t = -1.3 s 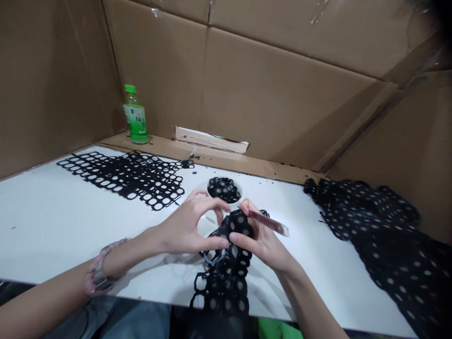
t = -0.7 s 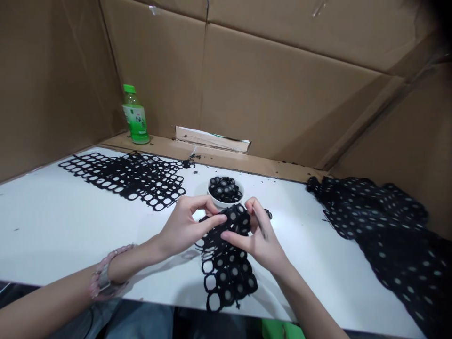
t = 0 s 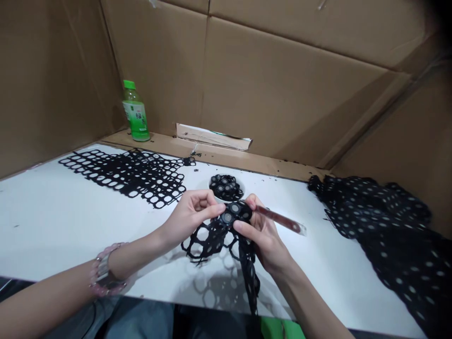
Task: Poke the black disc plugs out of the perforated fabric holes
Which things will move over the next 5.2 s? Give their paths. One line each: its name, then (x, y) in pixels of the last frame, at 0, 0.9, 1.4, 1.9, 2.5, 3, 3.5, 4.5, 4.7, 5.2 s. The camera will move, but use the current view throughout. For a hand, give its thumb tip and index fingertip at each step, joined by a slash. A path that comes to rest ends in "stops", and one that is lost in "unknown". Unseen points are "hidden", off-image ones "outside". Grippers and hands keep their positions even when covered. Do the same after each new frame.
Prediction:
black perforated sheet with discs: (226, 237) (225, 250) (226, 255) (224, 255) (227, 250) (224, 249) (219, 244) (214, 228) stops
long reddish pointed tool: (278, 218) (279, 236) (286, 243) (289, 238) (279, 227) (273, 219) (292, 225) (250, 216) (255, 216) (257, 220)
left hand: (229, 206)/(212, 216) (223, 244)/(214, 243) (222, 257)/(209, 252) (223, 255)/(209, 250) (225, 248)/(214, 245) (223, 244)/(213, 244) (215, 237)/(210, 233) (216, 213)/(210, 212) (216, 211)/(209, 212) (218, 213)/(212, 208)
right hand: (235, 221)/(252, 213) (234, 256)/(250, 228) (235, 267)/(251, 231) (236, 265)/(250, 228) (233, 248)/(249, 224) (234, 244)/(248, 223) (271, 200)/(261, 209) (240, 207)/(239, 221) (244, 206)/(243, 224) (242, 208)/(242, 227)

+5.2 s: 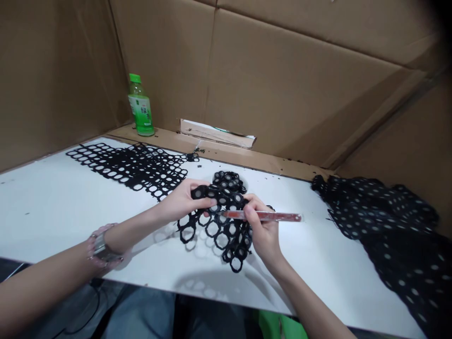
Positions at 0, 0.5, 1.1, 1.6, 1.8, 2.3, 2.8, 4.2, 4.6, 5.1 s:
black perforated sheet with discs: (218, 220) (218, 218) (218, 220) (217, 219) (216, 218) (215, 209) (218, 210) (222, 211) (212, 217) (211, 221)
long reddish pointed tool: (261, 216) (266, 217) (267, 219) (267, 219) (267, 221) (262, 232) (269, 214) (292, 200) (321, 194) (256, 217)
left hand: (222, 208)/(216, 203) (217, 202)/(209, 202) (217, 203)/(212, 205) (218, 206)/(210, 204) (219, 205)/(209, 203) (222, 203)/(208, 202) (222, 205)/(214, 205) (221, 202)/(209, 207) (223, 209)/(212, 216) (225, 211)/(219, 217)
right hand: (247, 204)/(246, 222) (249, 205)/(245, 221) (248, 206)/(247, 223) (247, 205)/(236, 213) (247, 206)/(233, 211) (237, 209)/(235, 223) (244, 203)/(241, 217) (278, 189)/(259, 195) (299, 186)/(279, 168) (225, 216)/(243, 215)

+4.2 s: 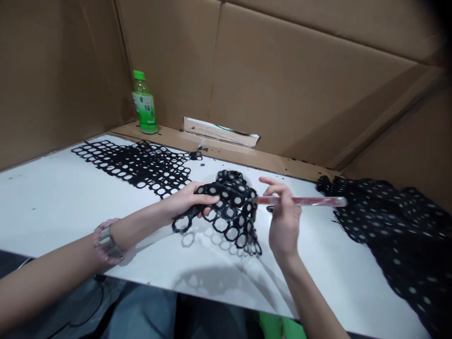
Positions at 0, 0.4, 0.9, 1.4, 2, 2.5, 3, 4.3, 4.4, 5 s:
black perforated sheet with discs: (225, 211) (215, 216) (214, 221) (217, 225) (220, 227) (225, 223) (224, 220) (200, 237) (201, 240) (189, 260)
long reddish pointed tool: (298, 201) (329, 196) (260, 218) (261, 224) (272, 216) (268, 211) (272, 206) (260, 276) (261, 276) (266, 276)
left hand: (224, 201)/(212, 206) (226, 209)/(215, 216) (228, 211)/(222, 217) (229, 223)/(216, 226) (231, 219)/(217, 227) (228, 211)/(224, 218) (228, 214)/(223, 219) (197, 227)/(187, 212) (191, 230)/(181, 217) (194, 260)/(178, 238)
right hand: (284, 189)/(264, 195) (306, 187)/(285, 168) (228, 217)/(247, 216) (231, 220)/(250, 220) (236, 218)/(255, 217) (240, 207)/(259, 212) (243, 207)/(261, 210) (257, 261)/(238, 257) unknown

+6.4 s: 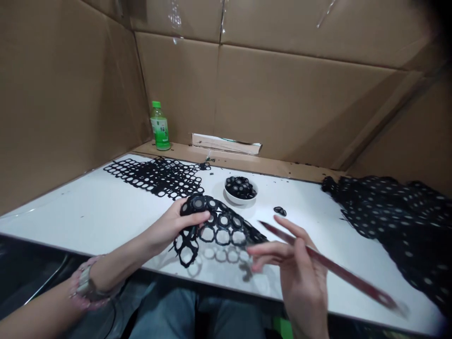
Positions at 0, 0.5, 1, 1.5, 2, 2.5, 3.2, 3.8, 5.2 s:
black perforated sheet with discs: (213, 224) (237, 220) (270, 232) (295, 260) (331, 253) (313, 197) (296, 214) (312, 234) (263, 173)
long reddish pointed tool: (328, 265) (271, 217) (321, 244) (377, 284) (390, 239) (407, 171) (420, 189) (449, 233) (359, 132)
left hand: (214, 215)/(203, 221) (241, 210)/(231, 213) (270, 229)/(268, 223) (288, 199)/(286, 210) (281, 207)/(283, 211) (313, 180)/(309, 172) (315, 188)/(314, 178) (325, 191)/(323, 203) (287, 114)/(272, 131)
right hand: (297, 238)/(275, 226) (240, 211)/(261, 209) (279, 223)/(299, 234) (334, 249)/(353, 267) (343, 220)/(367, 234) (329, 167)/(360, 168) (319, 180)/(356, 184) (351, 206)/(387, 218) (295, 138)/(327, 137)

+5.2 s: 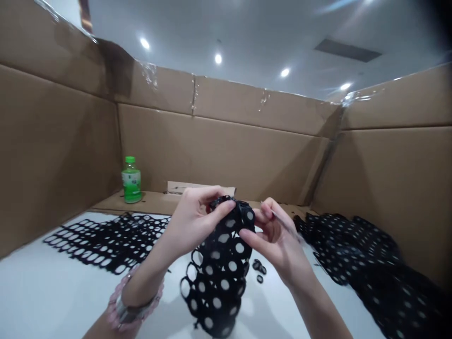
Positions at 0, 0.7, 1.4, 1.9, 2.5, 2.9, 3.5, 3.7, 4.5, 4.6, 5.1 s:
black perforated sheet with discs: (220, 264) (224, 231) (284, 236) (293, 223) (261, 226) (261, 227) (270, 237) (273, 239) (281, 225) (279, 223) (262, 221)
long reddish pointed tool: (284, 223) (272, 217) (324, 210) (329, 195) (289, 196) (294, 200) (309, 202) (309, 201) (312, 191) (314, 191) (296, 198)
left hand: (236, 202)/(228, 215) (225, 208)/(220, 197) (261, 205)/(263, 216) unknown
right hand: (243, 227)/(267, 222) (229, 212)/(252, 213) (280, 217)/(292, 206) (297, 210)/(307, 200) (261, 213)/(277, 204) (259, 217)/(274, 205) (264, 217)/(281, 208) (267, 218)/(281, 208) (282, 207)/(297, 199) (282, 208)/(297, 199) (264, 221)/(279, 205)

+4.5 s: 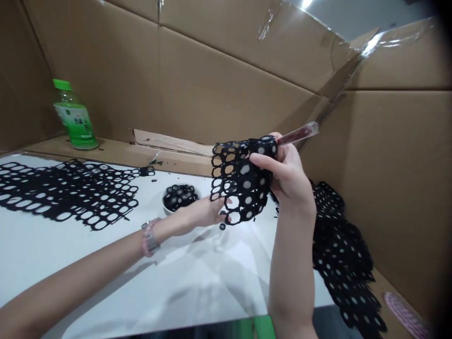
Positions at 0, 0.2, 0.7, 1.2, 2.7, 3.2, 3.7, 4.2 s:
black perforated sheet with discs: (246, 177) (244, 176) (221, 169) (223, 175) (242, 170) (213, 163) (217, 165) (219, 174)
long reddish pointed tool: (295, 136) (298, 136) (272, 140) (280, 139) (292, 135) (264, 138) (278, 136) (282, 137)
left hand: (232, 216)/(234, 210) (222, 224)/(234, 204) (226, 154)/(207, 166) (229, 172)/(213, 167) (217, 204)/(219, 211) (221, 154)/(209, 169) (216, 155)/(185, 142) (219, 160)/(221, 158)
right hand: (252, 156)/(273, 149) (251, 156)/(273, 149) (222, 170)/(248, 151) (225, 162)/(250, 148) (247, 157)/(261, 147) (218, 168)/(238, 146) (218, 160)/(234, 142) (220, 158)/(240, 144)

